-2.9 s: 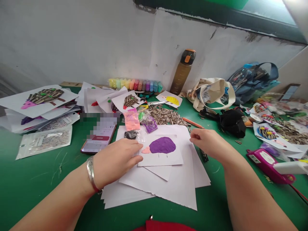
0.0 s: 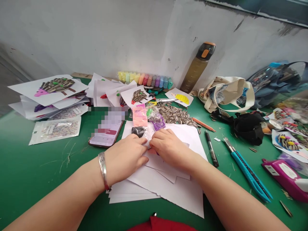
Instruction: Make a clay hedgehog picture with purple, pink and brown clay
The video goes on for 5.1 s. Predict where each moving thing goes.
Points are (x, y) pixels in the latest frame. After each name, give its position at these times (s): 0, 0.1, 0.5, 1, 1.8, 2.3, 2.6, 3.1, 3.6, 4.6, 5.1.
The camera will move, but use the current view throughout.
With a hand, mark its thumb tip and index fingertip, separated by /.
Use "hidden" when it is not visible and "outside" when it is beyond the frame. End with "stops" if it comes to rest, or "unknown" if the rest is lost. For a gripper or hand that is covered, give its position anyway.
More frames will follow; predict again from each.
left hand: (147, 157)/(145, 158) (147, 157)/(145, 158) (147, 157)/(146, 157) (147, 157)/(146, 157) (147, 158)/(143, 158) (147, 158)/(143, 159) (147, 160)/(150, 154) (147, 162)/(149, 155) (146, 163)/(148, 156) stops
right hand: (151, 147)/(156, 151) (151, 148)/(156, 151) (151, 148)/(155, 151) (151, 148)/(155, 151) (159, 141)/(158, 146) (157, 147)/(157, 151) (162, 142)/(158, 144) (161, 141)/(156, 145) (155, 150)/(150, 154) stops

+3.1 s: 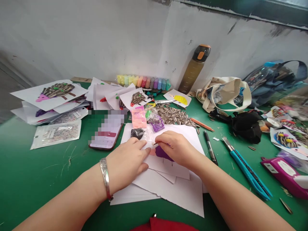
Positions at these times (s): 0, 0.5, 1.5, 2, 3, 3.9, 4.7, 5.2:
sunflower seed: (155, 144) hidden hidden hidden hidden hidden hidden (164, 140)
right hand: (160, 142)/(155, 146) (155, 151)/(150, 155) (155, 152)/(151, 155) (155, 152)/(151, 155) (155, 152)/(151, 155) (156, 149)/(155, 154) (156, 150)/(156, 155) (169, 138)/(165, 142)

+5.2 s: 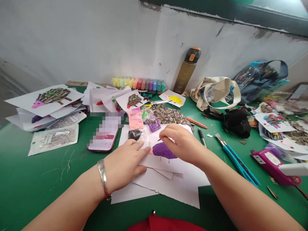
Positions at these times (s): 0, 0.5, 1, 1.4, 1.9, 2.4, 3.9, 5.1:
sunflower seed: (160, 140) (172, 146) (171, 147) (170, 147) (169, 149) hidden hidden (158, 141)
left hand: (145, 166)/(151, 153) (152, 176)/(152, 150) (150, 172)/(152, 147) (149, 173)/(153, 153) (147, 173)/(152, 152) (146, 167)/(149, 152) (145, 167)/(150, 149) (149, 169)/(153, 148)
right hand: (165, 137)/(161, 142) (177, 146)/(173, 150) (177, 145)/(174, 149) (176, 146)/(172, 150) (174, 147)/(171, 151) (159, 149)/(155, 153) (156, 147)/(153, 151) (162, 139)/(159, 143)

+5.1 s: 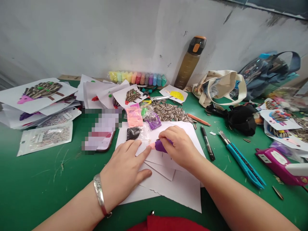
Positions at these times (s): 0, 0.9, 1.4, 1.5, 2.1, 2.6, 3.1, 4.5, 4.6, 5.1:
sunflower seed: (158, 139) (164, 134) (167, 131) (167, 131) (169, 129) (166, 128) (167, 127) (166, 129) (166, 129) hidden
paper with purple clay hedgehog: (162, 153) (161, 157) (171, 156) stops
left hand: (148, 169)/(152, 147) (148, 169)/(150, 148) (144, 153)/(143, 142) (144, 153)/(145, 142) (153, 156)/(154, 143) (153, 156)/(155, 142) (154, 156)/(156, 141) (135, 137)/(137, 126) (135, 137)/(137, 126) (140, 137)/(140, 120)
right hand: (163, 138)/(160, 141) (158, 143)/(154, 148) (174, 130)/(169, 133) (174, 130)/(169, 133) (175, 127)/(171, 131) (172, 126)/(168, 129) (173, 126)/(169, 129) (172, 129)/(166, 130) (172, 129)/(166, 129) (169, 127)/(164, 129)

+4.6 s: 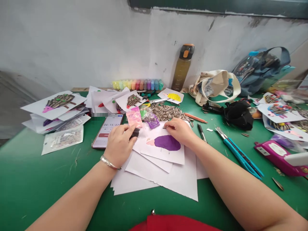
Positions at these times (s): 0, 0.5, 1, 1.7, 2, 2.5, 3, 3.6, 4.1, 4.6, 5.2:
small plastic bag of dark clay: (136, 133) (138, 131) (149, 138) (146, 150) stops
left hand: (135, 136)/(136, 126) (138, 134)/(138, 120) (152, 133)/(148, 124) (148, 141)/(151, 142) (149, 141)/(151, 142) (151, 140)/(152, 142) (149, 142)/(149, 144) (149, 142)/(152, 131) (150, 141)/(153, 130) (152, 145)/(158, 134) (152, 141)/(156, 142)
right hand: (169, 127)/(164, 128) (163, 125)/(159, 127) (159, 130)/(159, 135) (161, 143)/(161, 148) (156, 146)/(159, 146) (154, 142)/(157, 147) (153, 138)/(159, 145) (154, 142)/(157, 142) (153, 140)/(148, 140) (151, 143)/(146, 143) (154, 138)/(151, 140)

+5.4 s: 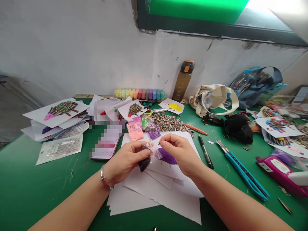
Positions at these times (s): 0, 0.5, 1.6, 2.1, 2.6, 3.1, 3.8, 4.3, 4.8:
small plastic bag of dark clay: (146, 159) (140, 151) stops
left hand: (153, 151)/(153, 151) (147, 142)/(146, 142) (146, 142)/(143, 146) (146, 143)/(143, 146) (146, 143)/(144, 145) (146, 142)/(144, 144) (146, 143)/(145, 144) (146, 143)/(143, 144) (145, 142)/(142, 145)
right hand: (160, 141)/(160, 146) (159, 143)/(160, 146) (160, 142)/(161, 145) (161, 143)/(161, 144) (161, 141)/(163, 146) (159, 147)/(155, 148) (156, 150)/(151, 152) (155, 154)/(153, 157) (157, 153)/(151, 156)

